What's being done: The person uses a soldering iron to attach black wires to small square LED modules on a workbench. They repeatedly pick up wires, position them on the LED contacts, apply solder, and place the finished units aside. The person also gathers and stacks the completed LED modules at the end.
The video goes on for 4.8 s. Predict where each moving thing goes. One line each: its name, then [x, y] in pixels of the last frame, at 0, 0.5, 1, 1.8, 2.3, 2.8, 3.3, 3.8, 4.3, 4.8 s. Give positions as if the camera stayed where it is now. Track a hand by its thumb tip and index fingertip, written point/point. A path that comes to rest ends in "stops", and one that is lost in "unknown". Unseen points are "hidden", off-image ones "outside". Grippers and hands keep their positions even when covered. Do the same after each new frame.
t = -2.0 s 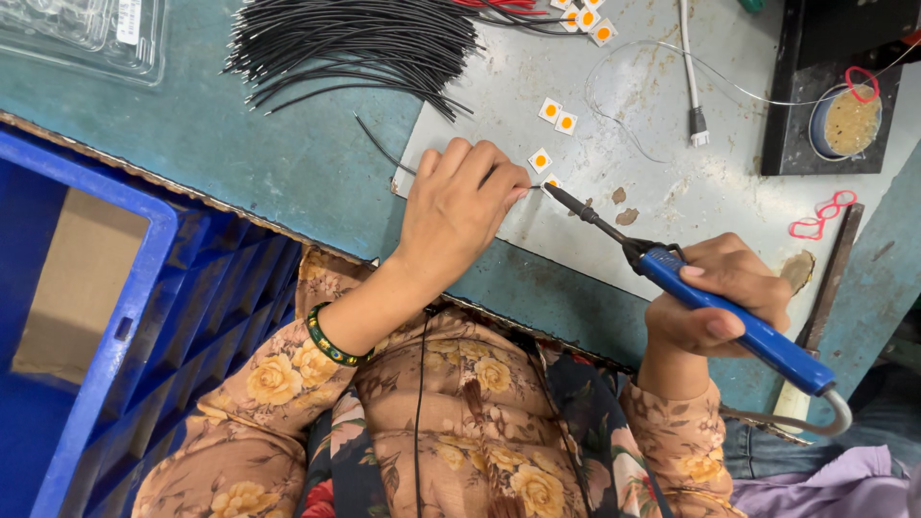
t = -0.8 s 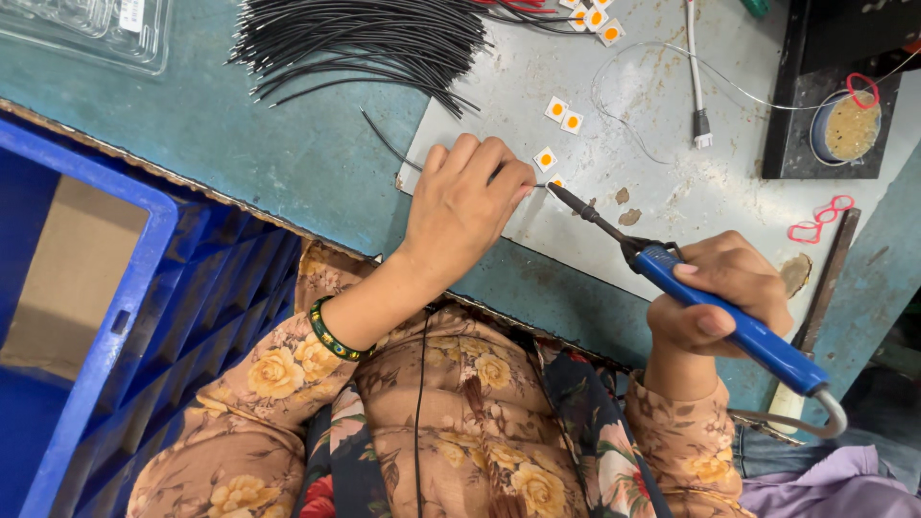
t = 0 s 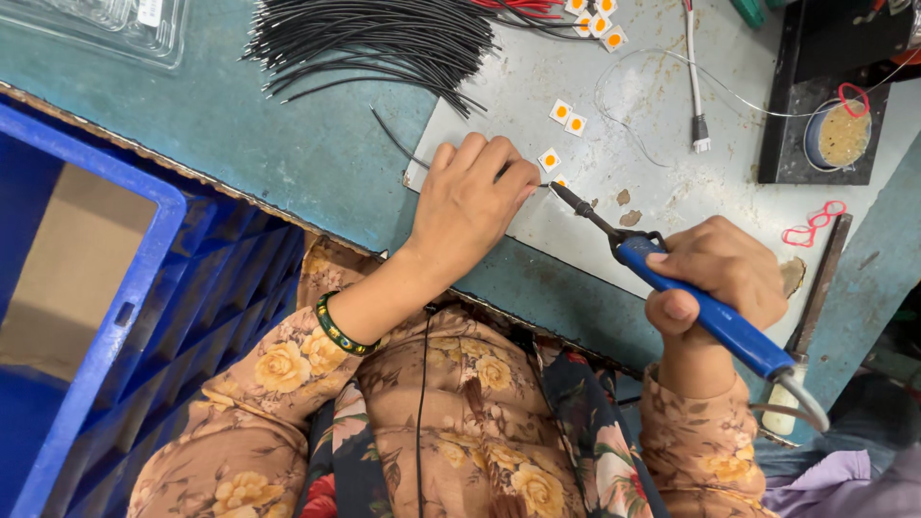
blue soldering iron: [671, 278] [693, 280] [704, 281] [756, 260] [752, 257] [741, 254] [732, 253] stops
black wire: hidden hidden hidden hidden hidden hidden hidden [407, 112] [411, 181] [404, 187]
square white and yellow LED module: [550, 160] [550, 160] [550, 160] [550, 160] [550, 160] [550, 160] [550, 160] [550, 160] [549, 181] [536, 198]
left hand: [531, 189]/[529, 182] [532, 188]/[529, 184] [536, 189]/[534, 182] outside [581, 97]/[604, 87] [498, 121]/[508, 101] [457, 83]/[456, 76] [519, 145]/[518, 131] [541, 202]/[538, 172] [537, 209]/[533, 172]
right hand: [678, 299]/[679, 261] [721, 301]/[717, 264] [735, 311]/[730, 266] [804, 328]/[778, 283] [801, 320]/[773, 278] [793, 312]/[764, 274] stops

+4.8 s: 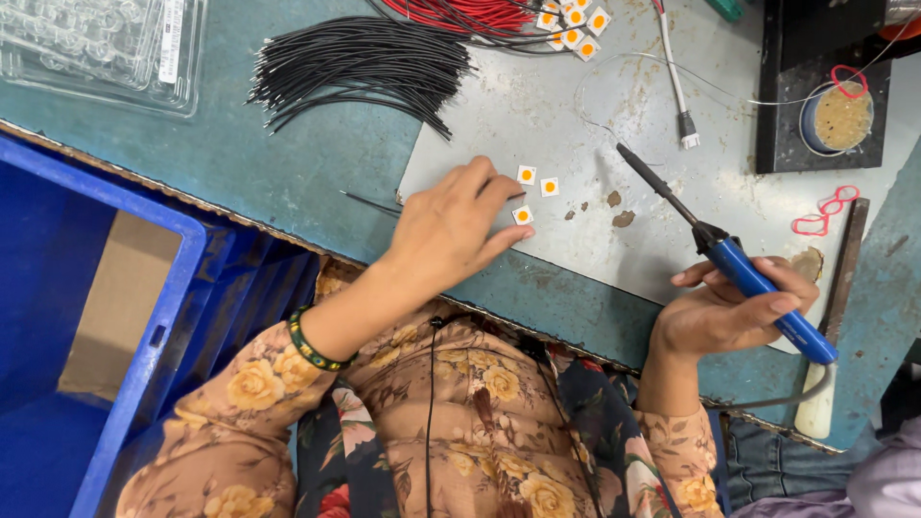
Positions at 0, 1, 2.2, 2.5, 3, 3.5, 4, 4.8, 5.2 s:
blue soldering iron: [725, 253] [653, 305] [620, 302] [593, 306] [650, 307] [635, 297] [677, 294] [637, 288] [635, 289]
black wire: [399, 216] [400, 160] [404, 165] [406, 167] [408, 168] [410, 168] [409, 161] [417, 163] [418, 164]
left hand: [523, 226]/[516, 192] [480, 200]/[490, 199] [479, 205]/[493, 200] [482, 205]/[492, 199] [479, 205]/[490, 198] [480, 204]/[492, 200] [498, 205]/[497, 197] [505, 205]/[501, 194] [506, 206]/[499, 197]
right hand: [793, 304]/[761, 270] [695, 342]/[692, 303] [639, 318]/[648, 295] [595, 313]/[613, 297] [678, 328]/[681, 296] [662, 320]/[668, 287] [728, 331]/[718, 289] [660, 312]/[662, 279] [657, 312]/[661, 278]

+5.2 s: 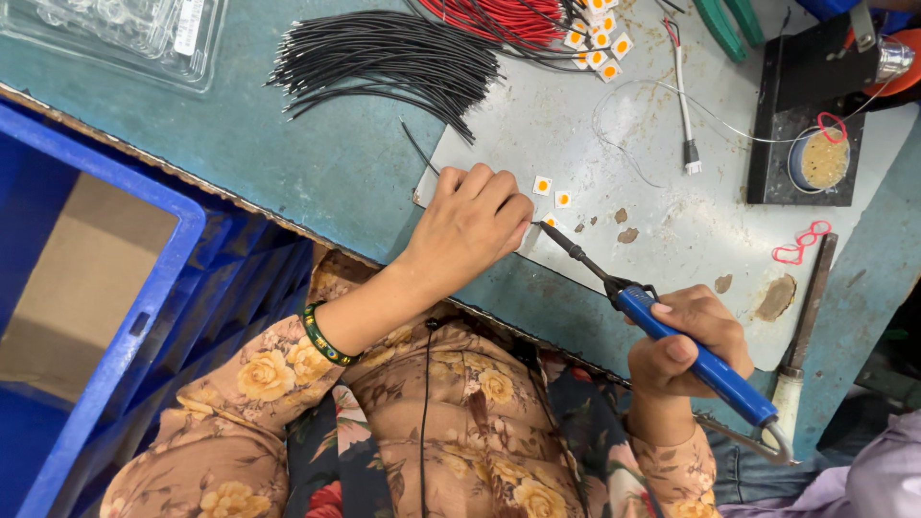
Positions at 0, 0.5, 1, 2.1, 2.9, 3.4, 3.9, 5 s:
blue soldering iron: [655, 321] [639, 317] [721, 324] [741, 277] [739, 274] [729, 269] [729, 276] [738, 275]
square white and yellow LED module: [550, 222] [550, 222] [549, 223] [660, 79] hidden hidden hidden hidden
left hand: [524, 224]/[519, 216] [520, 224]/[517, 214] [522, 221]/[519, 214] [597, 76]/[598, 60] [618, 467]/[617, 443] [619, 375]/[609, 347] [444, 83]/[444, 71] [542, 200]/[545, 173]
right hand: [681, 348]/[677, 311] [655, 329]/[658, 313] [779, 371]/[767, 328] [768, 338]/[766, 289] [773, 332]/[761, 292] [776, 328]/[751, 287] [775, 331]/[748, 294] [793, 337]/[763, 298]

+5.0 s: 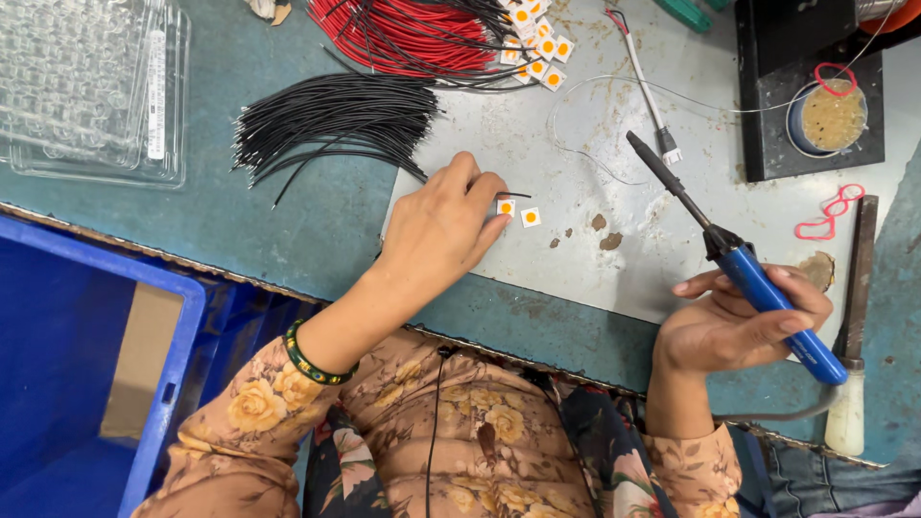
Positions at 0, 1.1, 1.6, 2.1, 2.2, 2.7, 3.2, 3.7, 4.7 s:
blue soldering iron: [737, 260] [734, 263] [732, 258] [732, 258] [730, 257] [728, 256] [665, 327] [650, 328] [635, 325]
black wire: [501, 194] [499, 223] [512, 229] [509, 229] [516, 243] [416, 176] [386, 253] stops
square white and yellow LED module: [505, 207] [506, 234] [505, 236] [511, 236] [513, 245] stops
left hand: [505, 221]/[499, 196] [490, 249]/[496, 222] [494, 246]/[504, 229] [501, 248]/[500, 231] [500, 242]/[515, 235] [458, 210]/[459, 197] [484, 267]/[475, 262] [483, 267]/[467, 267] [482, 258]/[473, 253]
right hand: [804, 322]/[775, 281] [801, 324]/[767, 282] [799, 318]/[768, 280] [802, 316]/[771, 278] [802, 316]/[771, 278] [799, 313]/[768, 276] [731, 366]/[716, 324] [701, 365]/[693, 318] [670, 354]/[675, 313]

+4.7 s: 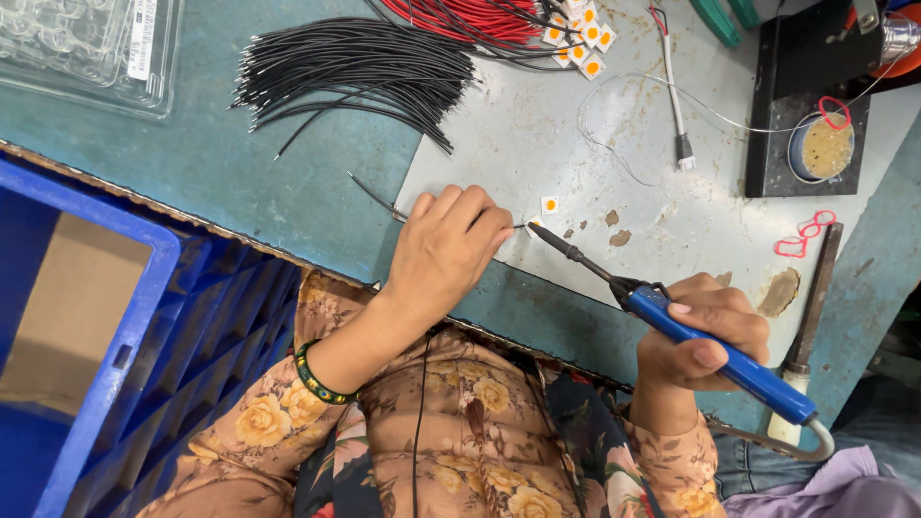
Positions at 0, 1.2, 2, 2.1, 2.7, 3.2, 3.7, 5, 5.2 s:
blue soldering iron: [668, 319] [665, 320] [663, 318] [662, 318] [642, 321] [678, 325] [717, 281] [742, 267] [735, 265]
square white and yellow LED module: [534, 226] [534, 226] [534, 226] [534, 226] [534, 226] [534, 226] [545, 252] hidden hidden
square white and yellow LED module: [550, 204] [550, 204] [550, 204] [550, 204] [550, 204] [550, 204] [550, 204] [543, 198] [517, 219]
left hand: [510, 234]/[503, 228] [511, 232]/[502, 228] [511, 231]/[504, 225] [510, 231]/[505, 225] [506, 232]/[502, 221] [508, 230]/[504, 219] [520, 252]/[512, 240] [544, 211]/[547, 192] [516, 227]/[519, 211]
right hand: [713, 352]/[701, 311] [704, 349]/[696, 311] [700, 339]/[688, 304] [696, 333]/[686, 301] [654, 338]/[658, 304] [720, 357]/[711, 315] [785, 341]/[758, 295] [809, 327]/[762, 281] [806, 321]/[756, 276]

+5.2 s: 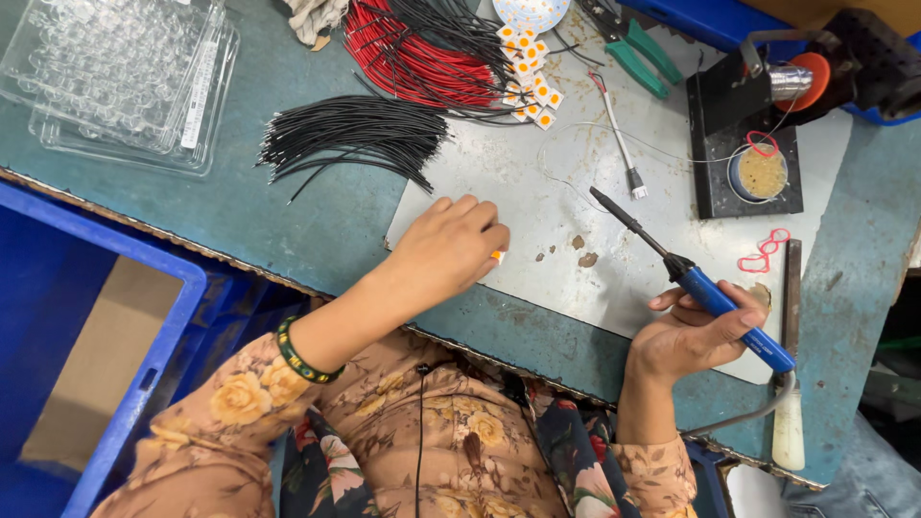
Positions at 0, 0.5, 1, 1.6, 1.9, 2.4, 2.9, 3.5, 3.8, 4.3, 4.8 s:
blue soldering iron: [692, 281] [686, 277] [685, 277] [687, 281] [692, 285] [690, 284] [660, 327] [603, 319] [599, 320] stops
left hand: [495, 262]/[495, 248] [452, 256]/[451, 238] [475, 273]/[469, 246] [486, 268]/[484, 247] [437, 194]/[430, 179] [397, 129]/[392, 124] [452, 267]/[450, 259] [459, 264]/[454, 258] stops
right hand: [757, 321]/[716, 291] [752, 316]/[710, 289] [758, 320]/[719, 292] [762, 324]/[720, 297] [766, 326]/[723, 296] [764, 323]/[719, 297] [752, 354]/[718, 330] [637, 341]/[635, 305] [628, 339]/[629, 306] stops

